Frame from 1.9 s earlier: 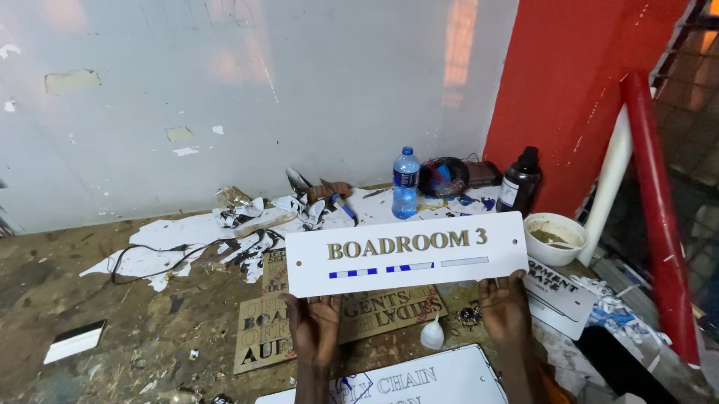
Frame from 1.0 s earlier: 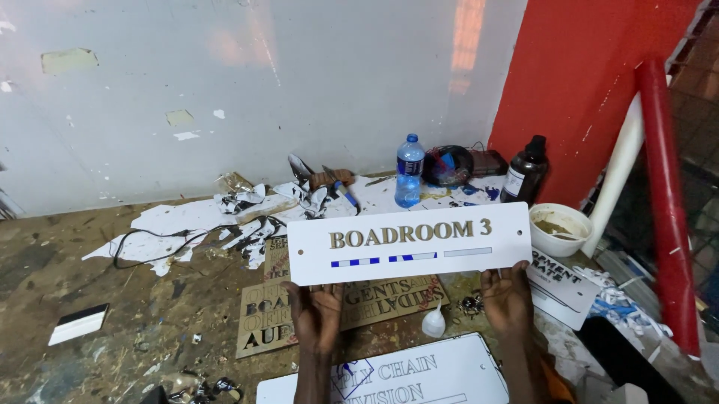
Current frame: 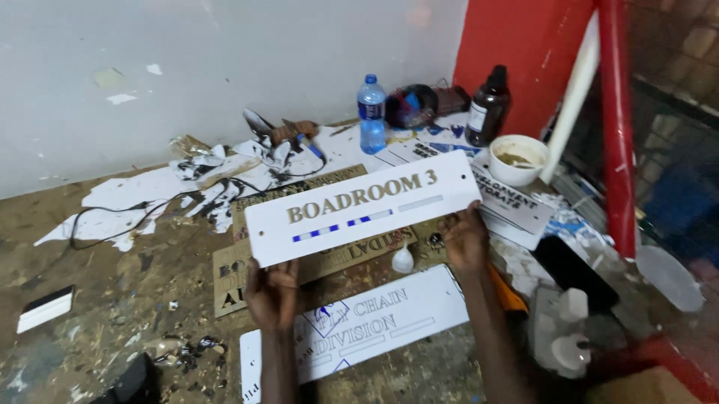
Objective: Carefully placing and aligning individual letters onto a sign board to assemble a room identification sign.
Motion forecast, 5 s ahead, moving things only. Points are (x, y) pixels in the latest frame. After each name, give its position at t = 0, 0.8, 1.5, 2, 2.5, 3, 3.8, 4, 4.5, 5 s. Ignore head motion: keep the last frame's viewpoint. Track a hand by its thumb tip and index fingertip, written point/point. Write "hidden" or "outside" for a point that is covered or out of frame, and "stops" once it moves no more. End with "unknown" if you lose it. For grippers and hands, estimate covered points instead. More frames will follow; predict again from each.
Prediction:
white BOADROOM 3 sign: (364, 208) (359, 320) (356, 325) (368, 312) stops
white Irrigation Development Services Directorate sign: (494, 191) (494, 191) (494, 191) (494, 191) (534, 116) (529, 102) (294, 359) (330, 355) (358, 335) (362, 341)
left hand: (251, 258)/(258, 243) (240, 379)/(228, 357) (323, 326)/(323, 325) (500, 231)/(503, 225) (495, 214)/(492, 213) (483, 204)/(484, 196) outside/(401, 403) outside/(338, 401) outside/(323, 370) outside/(312, 353)
right hand: (477, 198)/(467, 198) (475, 300)/(468, 312) (476, 302)/(465, 285) (516, 244)/(517, 214) (524, 220)/(519, 214) (507, 259)/(502, 224) (381, 390)/(359, 310) (405, 403)/(375, 329) (407, 390)/(386, 337) (410, 381)/(382, 333)

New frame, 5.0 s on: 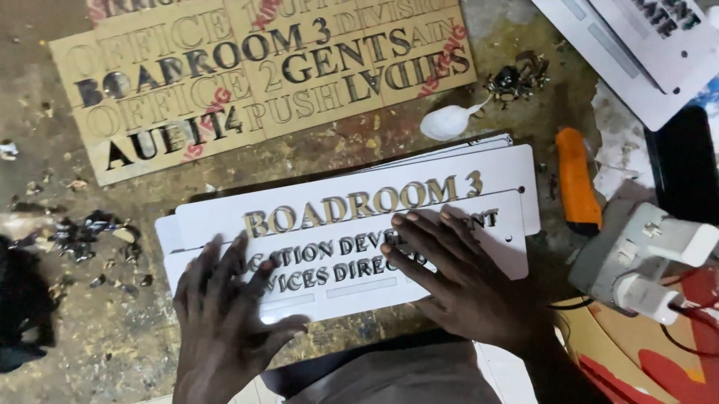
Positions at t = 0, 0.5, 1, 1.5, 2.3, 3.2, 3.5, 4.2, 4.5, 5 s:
left hand: (298, 330)/(271, 263) (255, 273)/(212, 234) (254, 263)/(215, 218) (254, 267)/(244, 229) (249, 264)/(240, 224) (253, 267)/(237, 233) (251, 267)/(239, 229) (248, 275)/(231, 243) (252, 280)/(236, 248) (250, 289)/(238, 254)
right hand: (408, 295)/(384, 248) (406, 303)/(384, 245) (406, 295)/(388, 245) (395, 300)/(393, 239) (397, 293)/(388, 233) (401, 299)/(388, 236) (405, 289)/(388, 237) (410, 295)/(385, 248) (408, 301)/(383, 258) (405, 303)/(386, 252)

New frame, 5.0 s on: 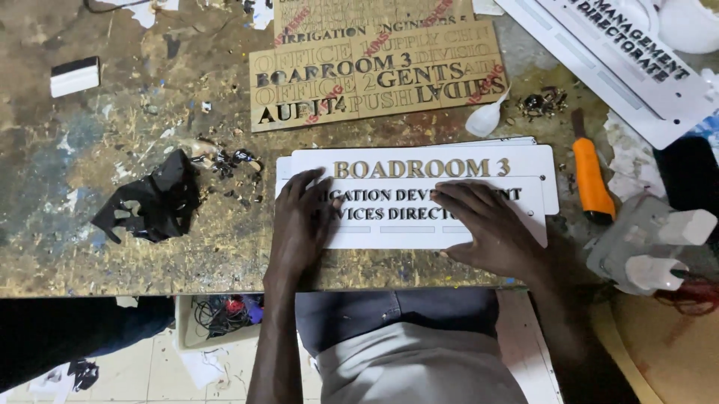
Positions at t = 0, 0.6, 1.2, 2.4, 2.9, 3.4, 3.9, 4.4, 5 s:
white Irrigation Development Services Directorate sign: (410, 213) (421, 231) (568, 139) (590, 23) stops
left hand: (336, 203)/(332, 182) (330, 209)/(331, 178) (559, 193)/(492, 130) (537, 181)/(551, 170) (348, 183)/(351, 173) (336, 176)/(331, 166) (340, 182)/(340, 173) stops
right hand: (442, 249)/(434, 198) (456, 268)/(446, 208) (603, 202)/(681, 118) (582, 128)/(591, 57) (432, 189)/(427, 182) (343, 164)/(338, 168) (353, 172)/(349, 175) (352, 172)/(349, 177) (350, 171)/(344, 175)

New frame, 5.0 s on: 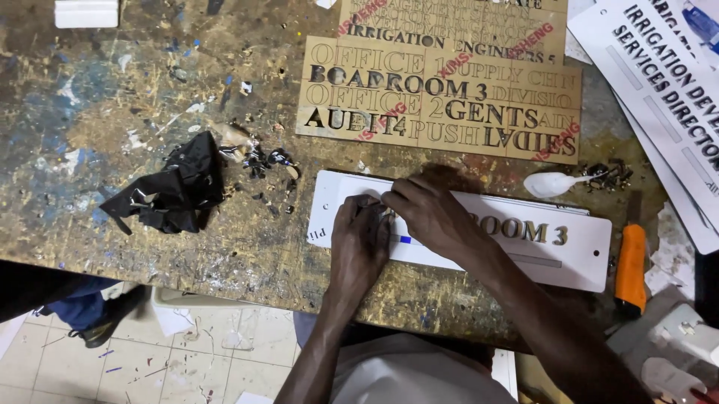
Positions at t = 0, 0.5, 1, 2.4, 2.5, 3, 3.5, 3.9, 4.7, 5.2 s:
right hand: (398, 205)/(390, 207) (402, 205)/(393, 207) (404, 206)/(394, 209) (400, 206)/(388, 209) (400, 204)/(391, 209) (402, 205)/(398, 211) (410, 204)/(388, 195) (410, 210)/(390, 202) (403, 206)/(400, 205) (404, 210)/(403, 215)

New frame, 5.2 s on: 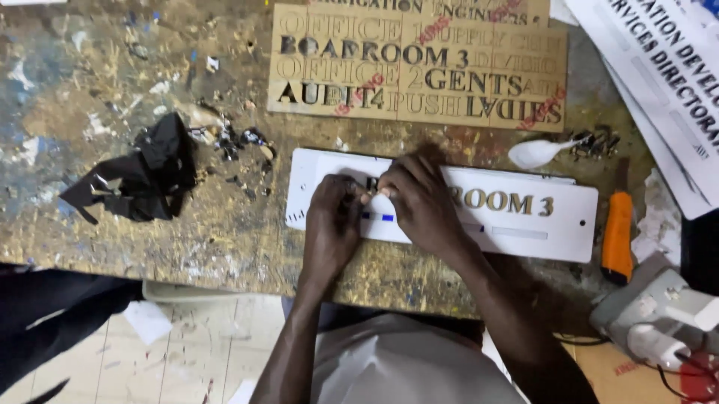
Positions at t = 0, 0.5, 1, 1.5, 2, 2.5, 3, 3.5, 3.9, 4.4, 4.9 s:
left hand: (366, 194)/(364, 198) (362, 188)/(360, 191) (351, 192)/(350, 183) (281, 168)/(281, 168) (279, 177)/(285, 178) (374, 205)/(375, 189) (376, 204)/(377, 192) (374, 203)/(376, 191) (376, 201)/(379, 192) (387, 189)/(393, 189) (386, 188)/(389, 193)
right hand: (384, 187)/(383, 192) (373, 189)/(375, 190) (364, 183)/(353, 186) (402, 179)/(385, 166) (393, 194)/(391, 195) (395, 195)/(388, 194) (391, 188)/(389, 188) (391, 193)/(390, 192) (386, 192)/(396, 193) (402, 182)/(401, 185) (405, 184)/(404, 186)

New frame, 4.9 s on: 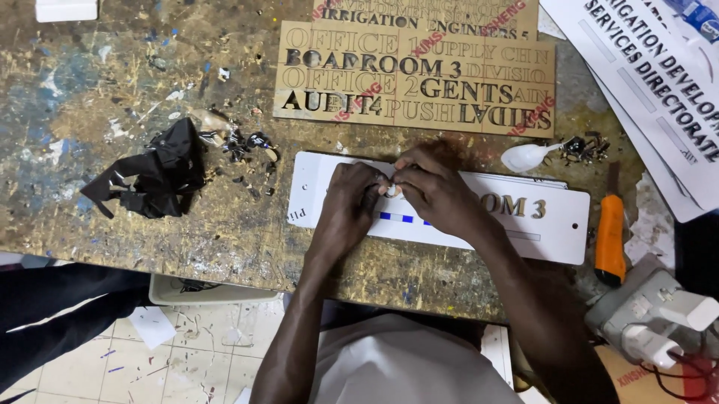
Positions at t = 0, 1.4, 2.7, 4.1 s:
left hand: (383, 187)/(385, 192) (348, 169)/(357, 165) (413, 199)/(409, 182) (414, 199)/(409, 181)
right hand: (400, 183)/(400, 185) (419, 184)/(413, 185) (423, 191)/(413, 188) (425, 195)/(417, 187)

